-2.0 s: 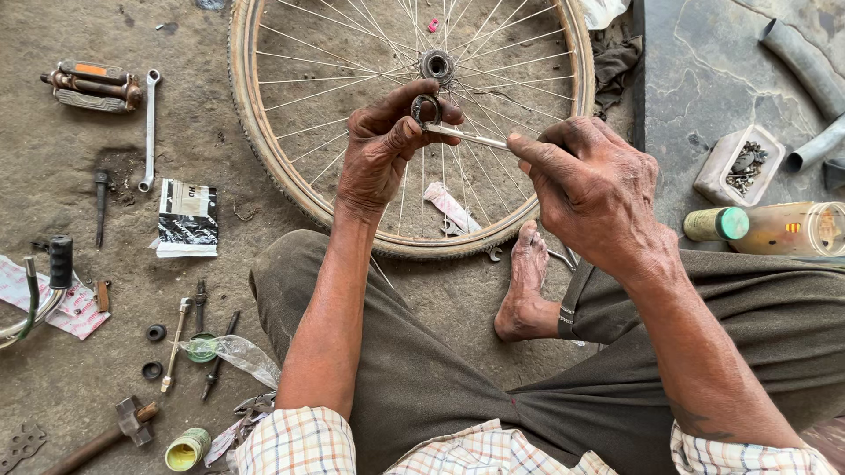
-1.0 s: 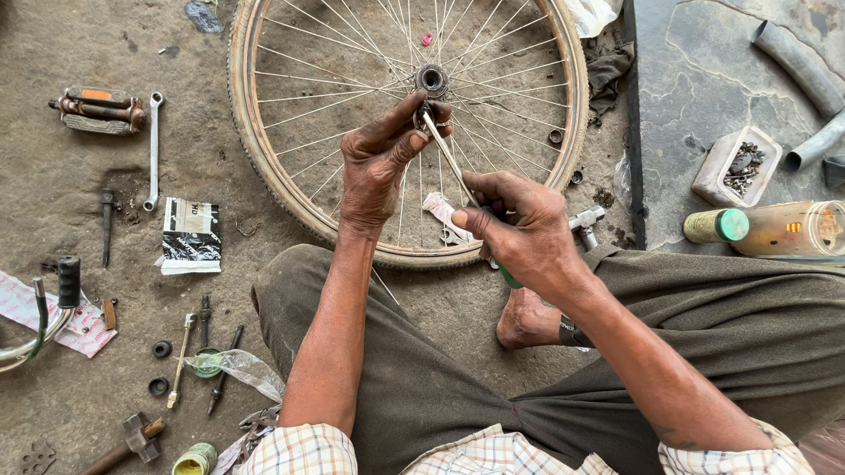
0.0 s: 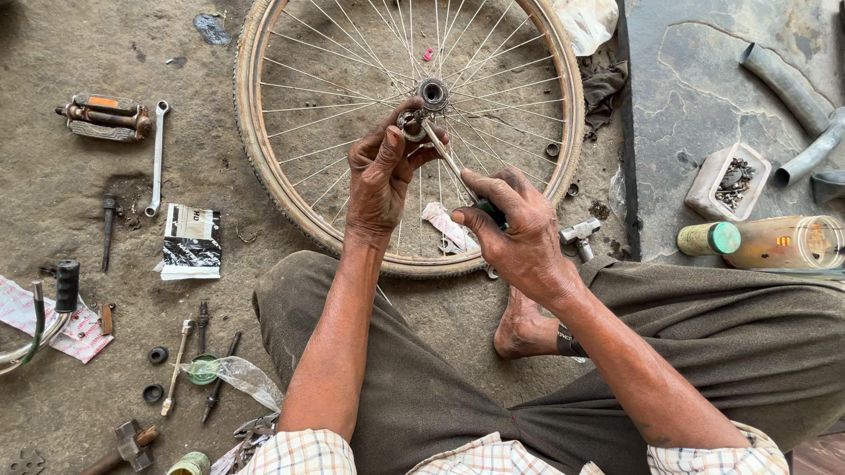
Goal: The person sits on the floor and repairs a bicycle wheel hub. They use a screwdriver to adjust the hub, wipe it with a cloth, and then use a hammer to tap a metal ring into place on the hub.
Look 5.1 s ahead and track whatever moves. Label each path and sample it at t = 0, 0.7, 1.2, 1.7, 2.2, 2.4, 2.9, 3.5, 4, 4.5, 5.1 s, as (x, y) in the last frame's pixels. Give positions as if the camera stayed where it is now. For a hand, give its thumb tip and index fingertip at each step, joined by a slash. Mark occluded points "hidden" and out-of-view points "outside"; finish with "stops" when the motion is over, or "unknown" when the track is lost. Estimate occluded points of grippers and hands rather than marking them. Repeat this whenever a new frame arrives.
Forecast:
green-handled screwdriver: (463, 181) (459, 176) (521, 157) (547, 152) (532, 155) (533, 153) (543, 147) (640, 115) (729, 93) (712, 94) (712, 91)
small metal bearing ring: (412, 125) (416, 126) (402, 105) (402, 127) (403, 118) (406, 114) (408, 116) (406, 112) stops
left hand: (395, 134)/(418, 106) (401, 130)/(426, 113) (393, 99)/(395, 84) (394, 119)/(396, 108) (399, 111)/(400, 100) (398, 110)/(401, 103) (399, 110)/(403, 104) (400, 106)/(403, 100) (393, 108)/(397, 103) stops
right hand: (453, 217)/(462, 172) (458, 216)/(462, 175) (513, 181)/(526, 141) (536, 174)/(548, 137) (525, 180)/(540, 143) (525, 180)/(538, 144) (533, 178)/(546, 143) (620, 148)/(648, 109) (692, 128)/(731, 93) (683, 121)/(723, 85) (681, 127)/(719, 88)

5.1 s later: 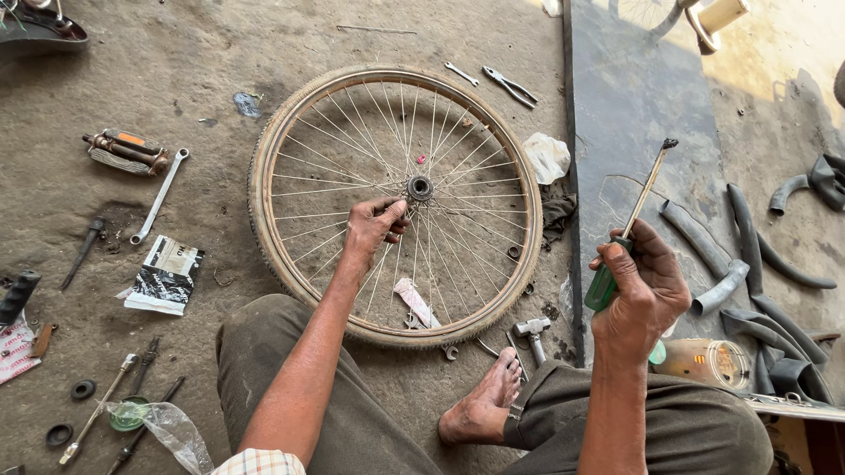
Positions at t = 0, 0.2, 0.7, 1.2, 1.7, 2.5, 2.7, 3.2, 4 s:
green-handled screwdriver: (630, 224) (652, 221) (808, 126) (747, 148) (756, 163) (776, 170) (774, 172) (757, 177) (746, 173)
small metal bearing ring: (405, 211) (404, 212) (410, 215) (396, 221) (400, 222) (372, 210) stops
left hand: (402, 204)/(402, 200) (401, 207)/(402, 203) (410, 214)/(409, 209) (396, 219)/(393, 213) (404, 221)/(401, 215) (388, 214)/(369, 194) (385, 214)/(366, 199) (387, 210)/(378, 207) (391, 209)/(388, 211)
right hand: (613, 244)/(634, 223) (640, 240)/(656, 218) (778, 153)/(805, 128) (727, 168)/(745, 145) (739, 179)/(758, 161) (758, 187)/(767, 174) (762, 184)/(769, 174) (747, 187)/(761, 172) (733, 197)/(747, 176)

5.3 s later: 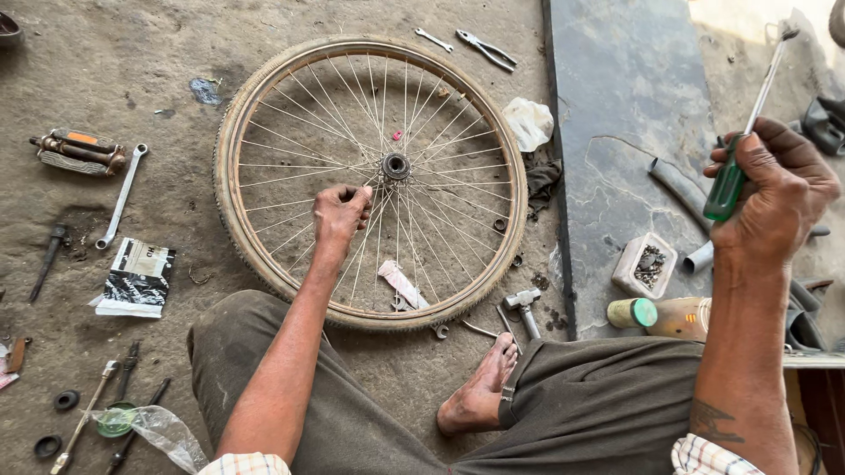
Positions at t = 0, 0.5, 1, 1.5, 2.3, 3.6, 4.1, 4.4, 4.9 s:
green-handled screwdriver: (751, 124) (743, 135) (740, 119) (721, 122) (610, 201) (562, 259) (536, 268) (455, 324) (455, 324)
small metal bearing ring: (350, 195) (352, 199) (353, 198) (357, 197) (387, 190) (406, 185) (445, 181) (438, 182) (368, 209)
left hand: (366, 192)/(365, 198) (369, 193)/(368, 201) (369, 193)/(367, 198) (372, 195)/(370, 199) (400, 186)/(401, 197) (421, 182)/(420, 191) (438, 174)/(443, 183) (428, 176)/(433, 183) (362, 208)/(366, 213)
right hand: (741, 137)/(745, 128) (743, 146)/(752, 133) (736, 145)/(745, 125) (715, 156)/(727, 128) (616, 220)/(621, 205) (562, 280)/(565, 273) (537, 293)/(544, 280) (509, 299)/(510, 298) (530, 216)/(527, 203)

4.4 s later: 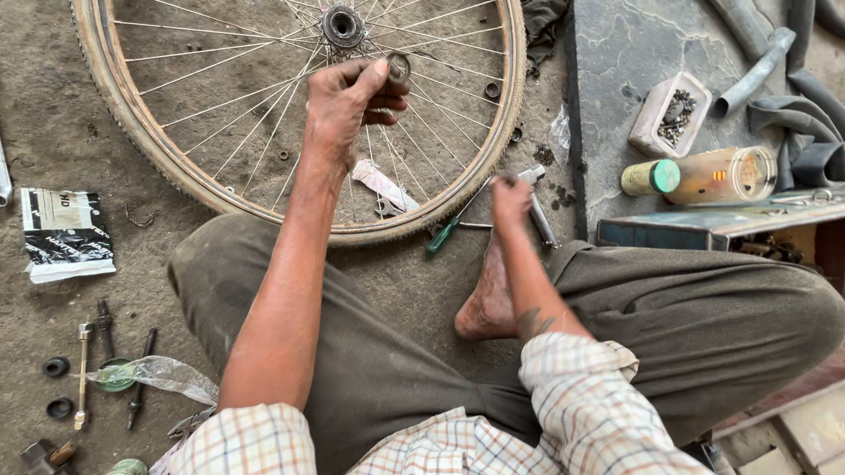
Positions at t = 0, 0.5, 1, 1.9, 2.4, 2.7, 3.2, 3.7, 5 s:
small metal bearing ring: (396, 67) (306, 115) (363, 110) (409, 68) (441, 112) (401, 124) (412, 143) (428, 137) (418, 131)
dark cloth rag: (543, 24) (543, 24) (563, 5) (564, 98) (485, 105) (446, 128) (422, 148) (437, 169) (418, 162)
left hand: (380, 62)/(389, 68) (296, 116)/(304, 119) (353, 104)/(359, 108) (397, 67)/(407, 68) (435, 102)/(441, 111) (394, 117)/(397, 108) (408, 151)/(409, 142) (422, 144)/(421, 128) (418, 140)/(416, 131)
right hand: (498, 184)/(499, 182) (524, 74)/(520, 55) outside (610, 57)/(612, 18) (549, 79)/(550, 21) (496, 95)/(493, 45) (428, 147)/(415, 128) (444, 136)/(437, 114) (432, 140)/(417, 112)

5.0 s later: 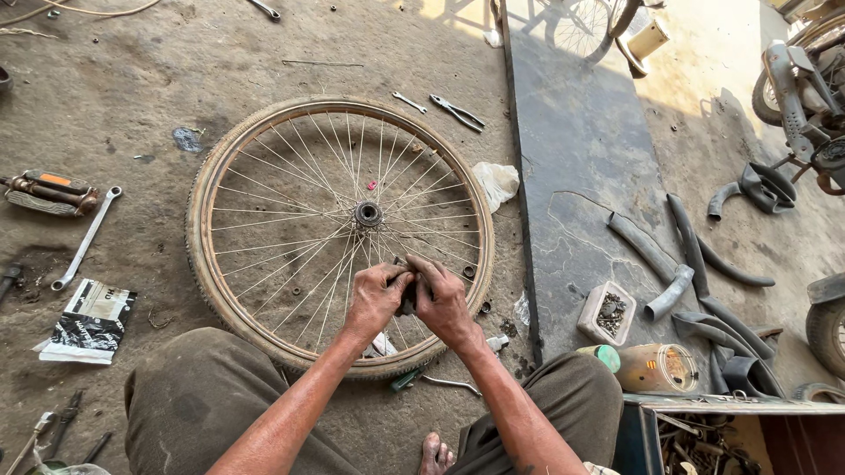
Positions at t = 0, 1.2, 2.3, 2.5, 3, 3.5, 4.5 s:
dark cloth rag: (408, 290) (448, 279) (424, 288) (428, 283) (416, 298) (416, 285) (414, 290)
left hand: (411, 279)/(410, 274) (387, 263)/(388, 253) (420, 274)/(421, 266) (418, 277)/(418, 269) (422, 277)/(425, 270) (419, 275)/(420, 265) (416, 276)/(418, 265)
right hand: (420, 279)/(411, 258) (416, 266)/(417, 247) (436, 267)/(427, 257) (438, 268)/(433, 253) (427, 275)/(419, 264) (425, 271)/(414, 257) (428, 272)/(422, 258)

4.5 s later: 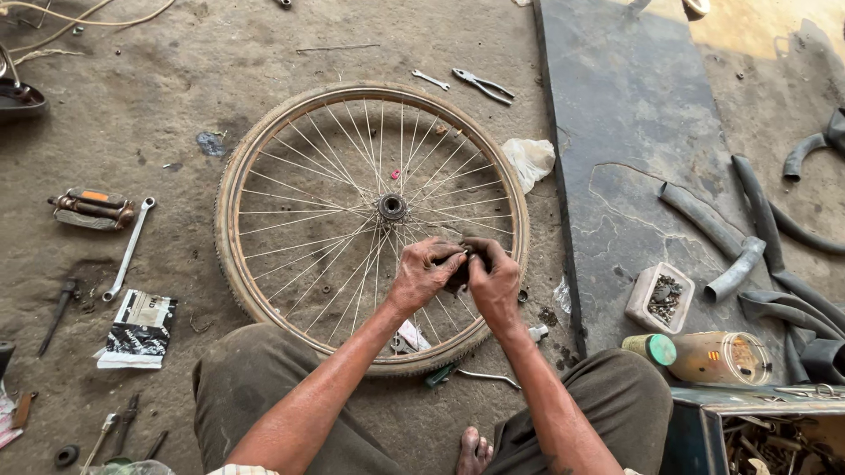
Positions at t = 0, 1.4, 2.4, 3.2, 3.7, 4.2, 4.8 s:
small metal bearing ring: (466, 251) (452, 254) (433, 233) (443, 246) (433, 239) (442, 227) (461, 244)
dark cloth rag: (462, 270) (458, 248) (449, 264) (450, 274) (458, 281) (478, 259) (472, 265)
left hand: (463, 257)/(465, 246) (450, 259)/(452, 254) (426, 231)/(430, 235) (447, 252)/(437, 243) (445, 252)/(440, 224) (451, 239)/(443, 216) (462, 267)/(457, 217)
right hand: (476, 252)/(469, 238) (461, 254)/(454, 241) (466, 247)/(462, 241) (450, 253)/(446, 253) (478, 255)/(474, 251) (513, 236)/(508, 216) (468, 245)/(475, 224)

